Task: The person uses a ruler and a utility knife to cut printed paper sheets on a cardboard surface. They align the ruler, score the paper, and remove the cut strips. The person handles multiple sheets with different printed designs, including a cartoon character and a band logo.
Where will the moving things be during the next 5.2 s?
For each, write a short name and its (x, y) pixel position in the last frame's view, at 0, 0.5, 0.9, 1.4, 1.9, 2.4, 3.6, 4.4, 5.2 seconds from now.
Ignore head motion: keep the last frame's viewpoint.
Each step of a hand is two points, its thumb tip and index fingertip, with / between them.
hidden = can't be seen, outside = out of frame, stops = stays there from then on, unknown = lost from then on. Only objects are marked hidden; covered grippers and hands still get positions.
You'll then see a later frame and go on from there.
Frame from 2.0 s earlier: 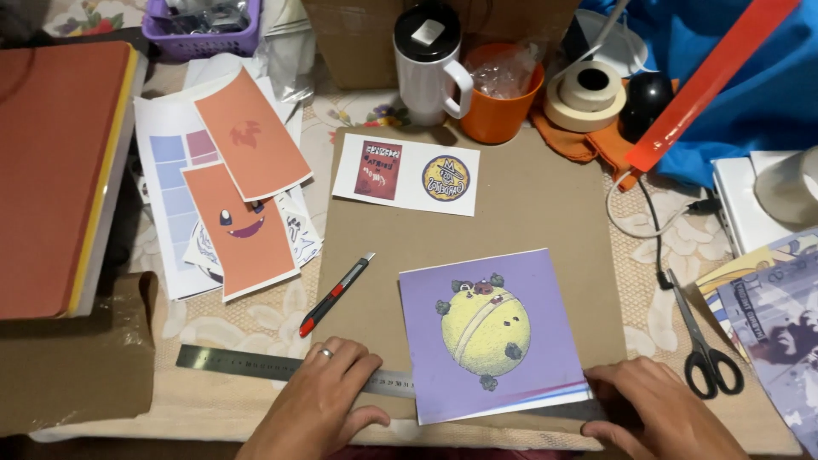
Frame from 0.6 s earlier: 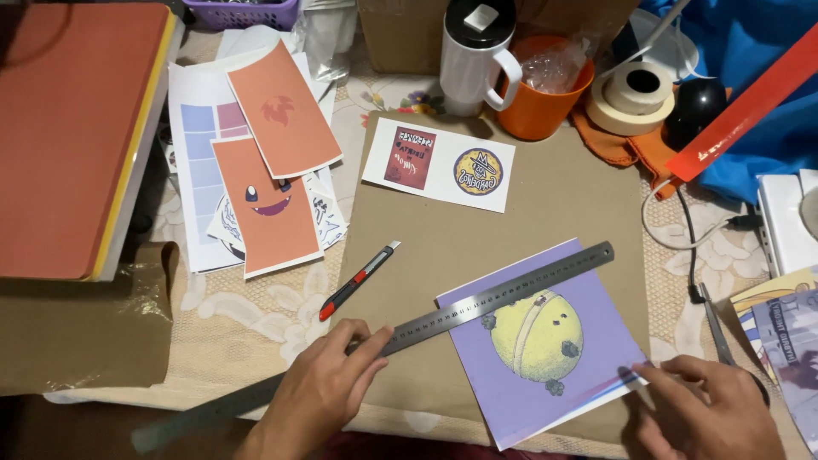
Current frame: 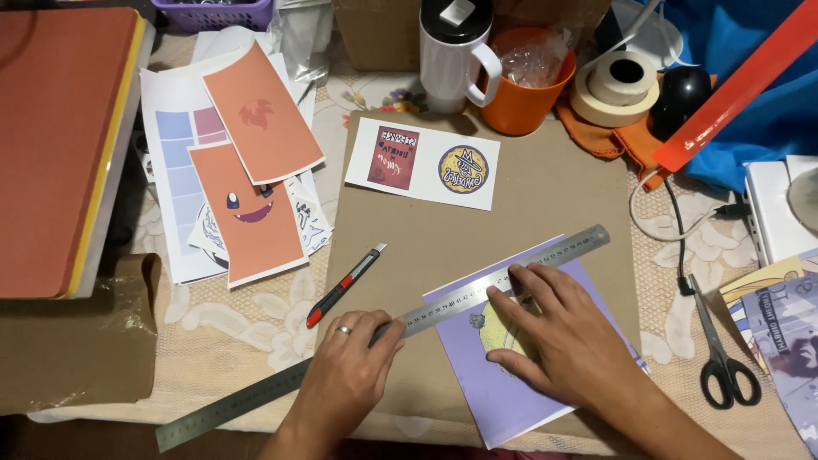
left hand: (398, 341)/(401, 322) (398, 330)/(402, 322) (395, 330)/(401, 321) (390, 328)/(399, 322) (387, 331)/(398, 322) (386, 329)/(397, 321) (392, 331)/(398, 322) (392, 330)/(398, 321) (386, 314)/(383, 305)

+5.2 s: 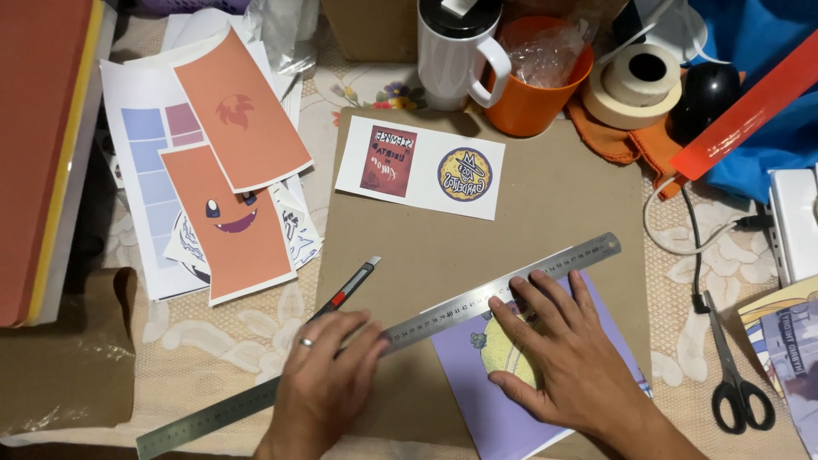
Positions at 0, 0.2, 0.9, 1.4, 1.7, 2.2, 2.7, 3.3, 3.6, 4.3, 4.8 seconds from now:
red and black utility knife: (339, 298) (339, 298) (481, 275) (521, 270) (524, 268) (523, 269) (523, 268) (491, 281) (471, 291) (364, 341) (355, 322)
left hand: (381, 338)/(378, 328) (353, 311)/(346, 282) (465, 290)/(496, 269) (515, 285)/(533, 269) (516, 280)/(536, 269) (519, 282)/(537, 269) (520, 276)/(532, 275) (494, 287)/(502, 299) (464, 297)/(479, 301) (344, 354)/(384, 328) (353, 340)/(365, 302)
right hand: (490, 376)/(490, 303) (490, 378)/(490, 304) (490, 377)/(491, 304) (489, 375)/(498, 315) (491, 374)/(497, 314) (490, 374)/(499, 319) (491, 373)/(498, 318) (491, 375)/(499, 312) (491, 377)/(499, 310) (489, 377)/(492, 302) (489, 378)/(493, 304)

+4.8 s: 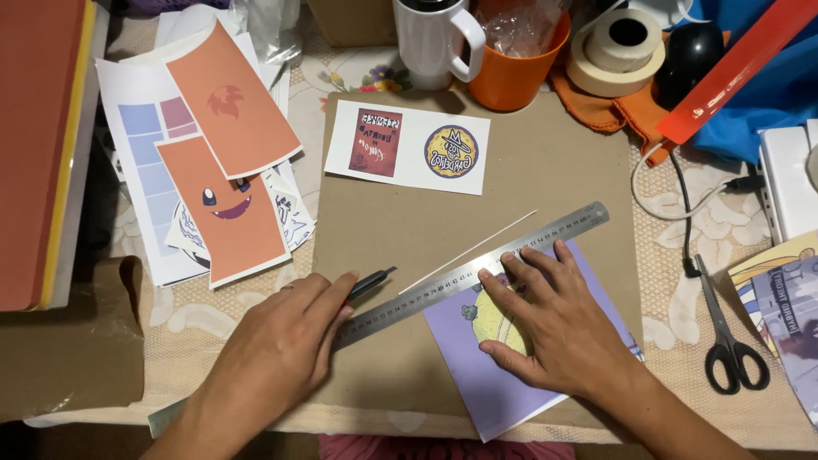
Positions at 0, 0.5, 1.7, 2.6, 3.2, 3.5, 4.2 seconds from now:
purple print with a round yellow cartoon character: (525, 331) (527, 330) (527, 330) (527, 330) (524, 350) (530, 347) (574, 387)
red and black utility knife: (346, 295) (398, 290) (417, 300) (393, 278) (367, 258) (361, 255) (361, 255)
left hand: (344, 312)/(355, 276) (407, 301)/(396, 290) (451, 318)/(440, 323) (416, 288)/(415, 281) (393, 285)/(383, 257) (411, 330)/(404, 292) (413, 348)/(437, 343)
right hand: (481, 348)/(483, 276) (502, 336)/(508, 270) outside (687, 107)/(679, 47) (572, 436)/(570, 367) (624, 441)/(590, 397) (662, 459)/(662, 445)

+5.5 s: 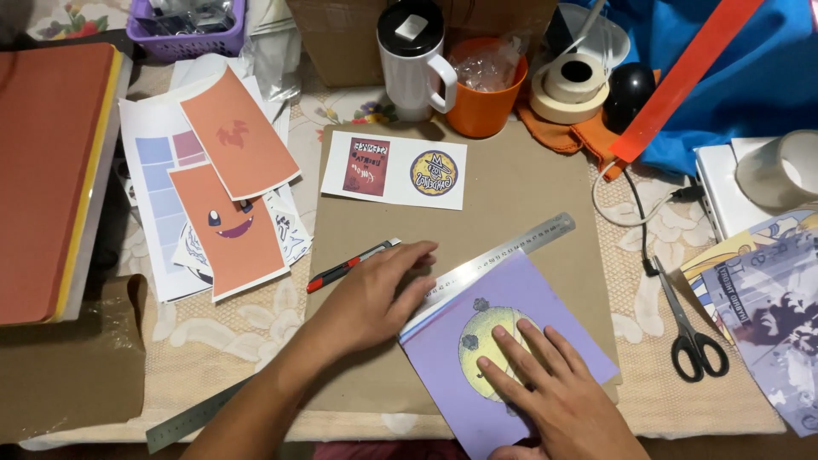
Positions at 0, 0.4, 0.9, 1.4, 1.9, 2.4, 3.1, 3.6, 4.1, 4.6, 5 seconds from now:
long steel ruler: (371, 328) (375, 329) (365, 300) (381, 326) stops
purple print with a round yellow cartoon character: (505, 355) (510, 358) (506, 347) (501, 340) stops
left hand: (430, 285)/(436, 249) (386, 329)/(382, 311) (378, 304)/(383, 284) (404, 327)/(405, 308) (405, 331)/(401, 319) (394, 330)/(392, 317) (394, 328)/(392, 316) (393, 325)/(391, 313) stops
right hand: outside/(475, 362) (485, 459)/(490, 353) (476, 453)/(486, 345) (475, 448)/(477, 337) (485, 355)/(483, 298) (486, 356)/(481, 306) (487, 355)/(479, 297) stops

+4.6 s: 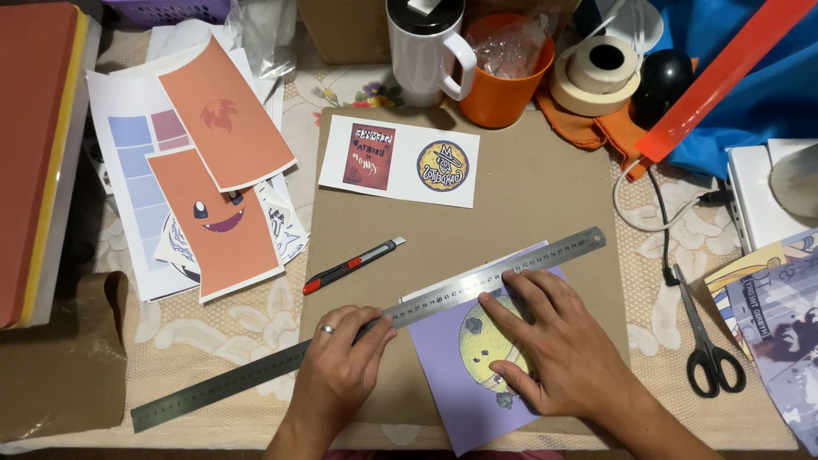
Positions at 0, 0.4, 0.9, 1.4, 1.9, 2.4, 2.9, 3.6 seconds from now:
red and black utility knife: (351, 266) (351, 266) (351, 266) (351, 266) (351, 266) (351, 266) (360, 261) (498, 258)
left hand: (391, 327)/(390, 319) (390, 327)/(389, 319) (390, 328)/(389, 318) (390, 328)/(389, 318) (390, 327)/(389, 319) (388, 331)/(389, 319) (342, 265)/(357, 249) (489, 274)/(501, 266)

